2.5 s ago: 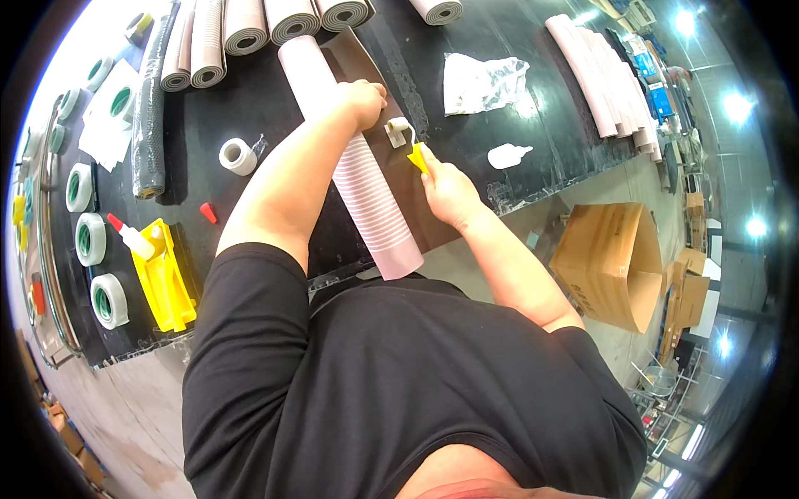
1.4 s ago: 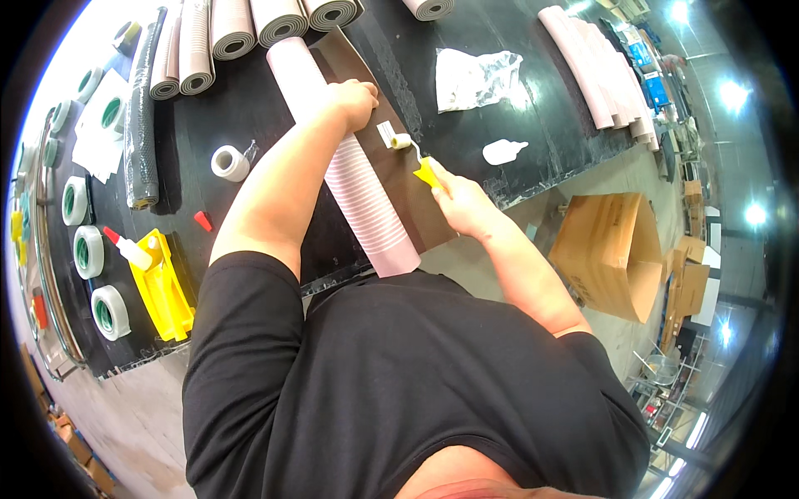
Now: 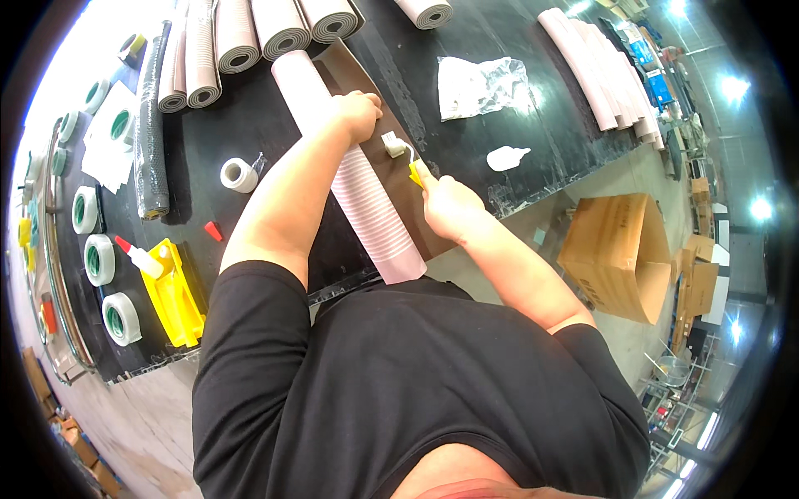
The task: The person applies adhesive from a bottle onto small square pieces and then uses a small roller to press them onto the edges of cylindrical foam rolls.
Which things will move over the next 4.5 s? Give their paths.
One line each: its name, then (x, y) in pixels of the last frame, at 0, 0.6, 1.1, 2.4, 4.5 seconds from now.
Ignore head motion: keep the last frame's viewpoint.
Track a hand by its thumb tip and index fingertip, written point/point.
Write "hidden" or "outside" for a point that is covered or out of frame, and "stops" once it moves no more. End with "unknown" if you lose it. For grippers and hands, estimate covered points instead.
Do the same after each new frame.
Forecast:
small roller with yellow handle: (417, 171) (410, 156) (415, 176) (450, 169) (612, 125)
rolled pink foam mat: (352, 172) (350, 171) (346, 172) (335, 116) (224, 11)
left hand: (360, 123)/(375, 118) (362, 124)/(376, 117) (355, 122)/(371, 117) (377, 209)/(313, 164) (420, 64)/(426, 25)
right hand: (425, 191)/(421, 163) (420, 176)/(415, 151) (422, 195)/(415, 166) (433, 202)/(444, 179) (600, 119)/(601, 115)

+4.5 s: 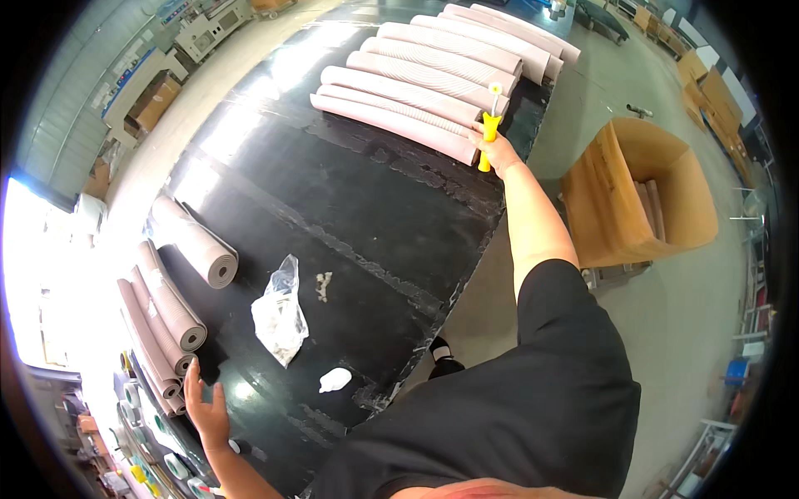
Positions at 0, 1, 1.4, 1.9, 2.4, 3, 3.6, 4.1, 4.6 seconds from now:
small roller with yellow handle: (491, 125) (507, 218) (540, 241) (264, 309) (188, 376) (253, 251) (383, 244) (377, 287) (309, 388)
rolled pink foam mat: (397, 124) (410, 180) (381, 180) (226, 431) (283, 447) (267, 429) (268, 430) (273, 430) (277, 423)
left hand: (216, 388)/(194, 360) (457, 228)/(460, 229) (466, 278)/(437, 230) (251, 495)/(237, 455) (302, 489)/(283, 482) (289, 445)/(277, 432) (307, 438)/(284, 419) (308, 432)/(281, 409) (307, 429)/(280, 404)
right hand: (468, 139)/(471, 125) (482, 227)/(479, 217) (495, 257)/(488, 221) (273, 344)/(244, 331) (214, 390)/(208, 390) (262, 282)/(254, 264) (395, 260)/(395, 232) (392, 303)/(395, 275) (330, 397)/(313, 382)

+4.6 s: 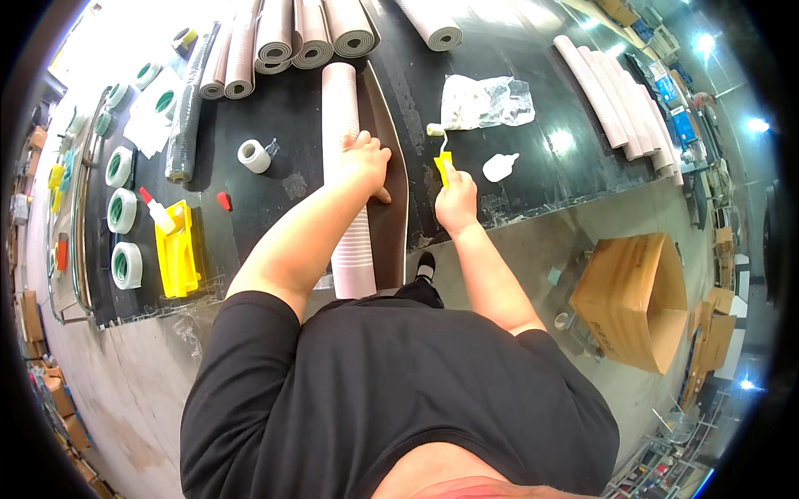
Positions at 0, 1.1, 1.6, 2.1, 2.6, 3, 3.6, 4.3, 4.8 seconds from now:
rolled pink foam mat: (346, 177) (333, 183) (345, 172) (347, 94) (347, 95) (345, 95) (351, 175) (337, 182) (320, 186)
white glue bottle: (498, 167) (494, 171) (386, 193) (388, 198) (393, 198) (392, 200) (395, 192) (410, 187) (416, 183)
small white square label: hidden hidden hidden hidden hidden hidden (399, 123) (374, 203) (377, 188)
left hand: (384, 202)/(380, 160) (361, 174)/(384, 162) (381, 149)/(391, 143) (475, 99)/(473, 101) (468, 105)/(471, 106) (470, 105)/(472, 94) (388, 134)/(401, 123) (360, 200)/(377, 195) (375, 214)/(354, 193)
right hand: (443, 188)/(450, 162) (481, 180)/(515, 161) (375, 210)/(367, 197) (368, 219)/(362, 204) (370, 220)/(365, 203) (372, 221)/(366, 205) (375, 209)/(371, 197) (386, 200)/(389, 188) (395, 193)/(398, 183)

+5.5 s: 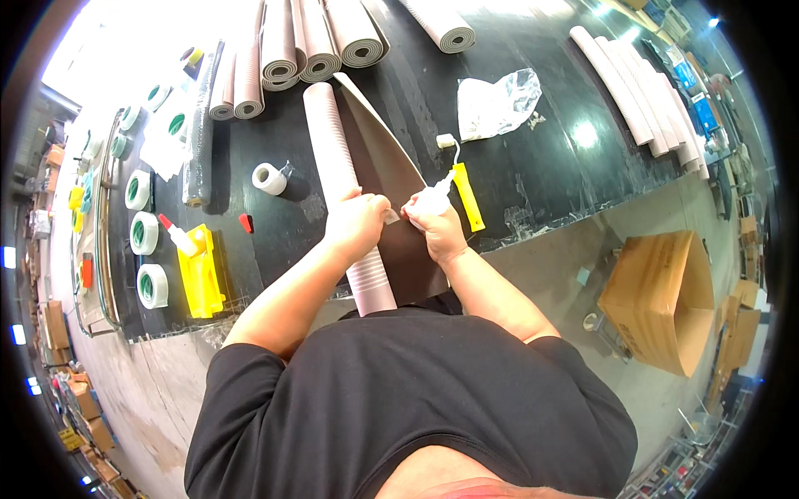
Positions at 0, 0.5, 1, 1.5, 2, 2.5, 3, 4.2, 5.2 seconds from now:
rolled pink foam mat: (346, 193) (364, 199) (364, 196) (368, 191) (371, 191) (375, 192) (378, 197) stops
white glue bottle: (432, 200) (422, 203) (449, 188) (452, 162) (439, 189) (454, 170) (447, 166) (445, 176) (449, 170)
small white square label: (391, 216) (397, 178) (394, 177) (414, 162) (420, 156) (425, 147) stops
left hand: (384, 213)/(384, 213) (387, 174)/(392, 177) (391, 171)/(393, 174) (411, 158)/(412, 158) (417, 152)/(414, 152) (421, 144)/(418, 145) stops
right hand: (411, 210)/(415, 198) (414, 218)/(415, 202) (452, 202)/(446, 181) (469, 167)/(451, 163) (461, 177)/(436, 179) (446, 174)/(442, 163) (430, 169)/(432, 166) (426, 178)/(429, 176) (429, 171)/(432, 167)

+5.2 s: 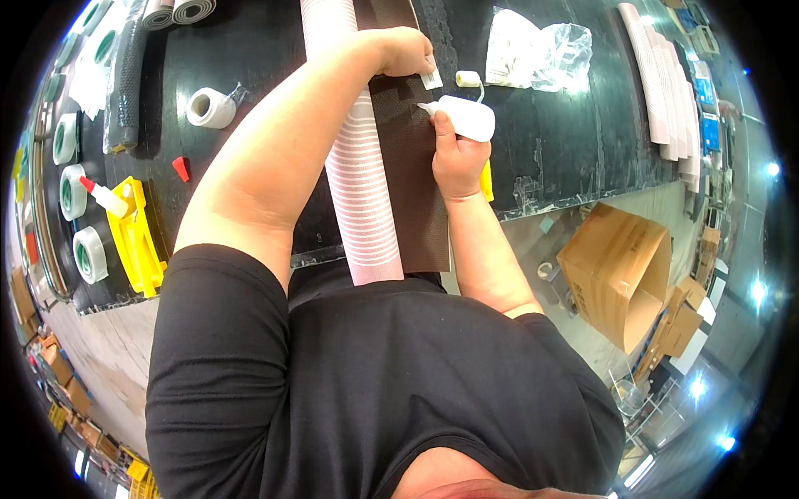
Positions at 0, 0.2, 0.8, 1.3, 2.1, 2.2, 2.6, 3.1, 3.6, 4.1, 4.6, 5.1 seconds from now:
white glue bottle: (464, 117) (466, 118) (465, 123) (467, 134) (461, 138) (465, 138) (477, 138) (458, 127) (499, 132) (565, 133) (568, 132) (554, 145)
right hand: (438, 113)/(442, 108) (439, 114)/(443, 109) (437, 120)/(443, 114) (441, 128)/(444, 124) (433, 137)/(439, 129) (436, 136)/(442, 130) (449, 132)/(448, 129) (430, 125)/(437, 115) (487, 131)/(490, 115) (568, 145)/(564, 125) (552, 133)/(567, 126) (535, 145)/(557, 137)

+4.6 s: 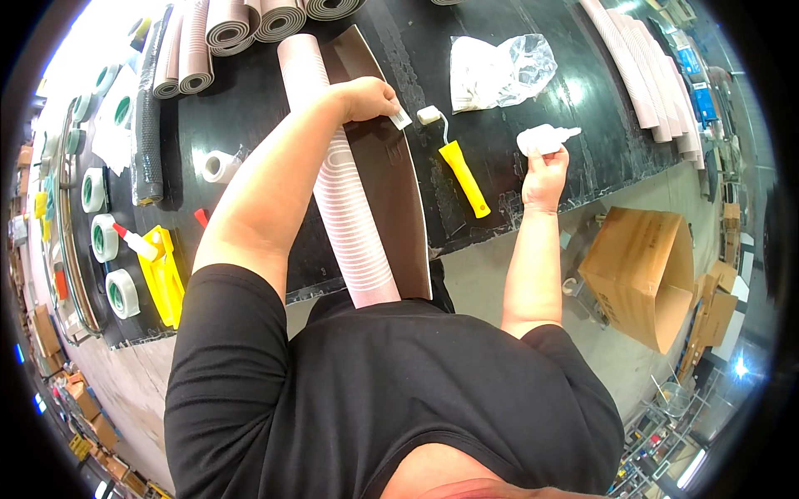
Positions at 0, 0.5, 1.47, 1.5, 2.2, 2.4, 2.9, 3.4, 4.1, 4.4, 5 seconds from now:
white glue bottle: (543, 140) (534, 155) stops
small white square label: (401, 119) (400, 122) (391, 158) (391, 158) (395, 157) (394, 156) (394, 156) (395, 154) (388, 153) stops
left hand: (396, 113)/(392, 115) (397, 117)/(391, 118) (386, 149)/(382, 147) (386, 149)/(382, 147) (388, 148)/(386, 144) (387, 148)/(386, 143) (389, 146)/(385, 140) (390, 148)/(384, 144) (375, 152)/(374, 146) (377, 151)/(377, 145) (378, 129)/(383, 122)
right hand: (530, 144)/(545, 135) (518, 161)/(539, 148) (403, 204)/(405, 186) (404, 202)/(405, 184) (400, 186)/(399, 168) (399, 188)/(399, 168) (398, 189)/(398, 169) (395, 192)/(397, 161) (392, 196)/(392, 164) (392, 196)/(393, 164) (398, 192)/(398, 162)

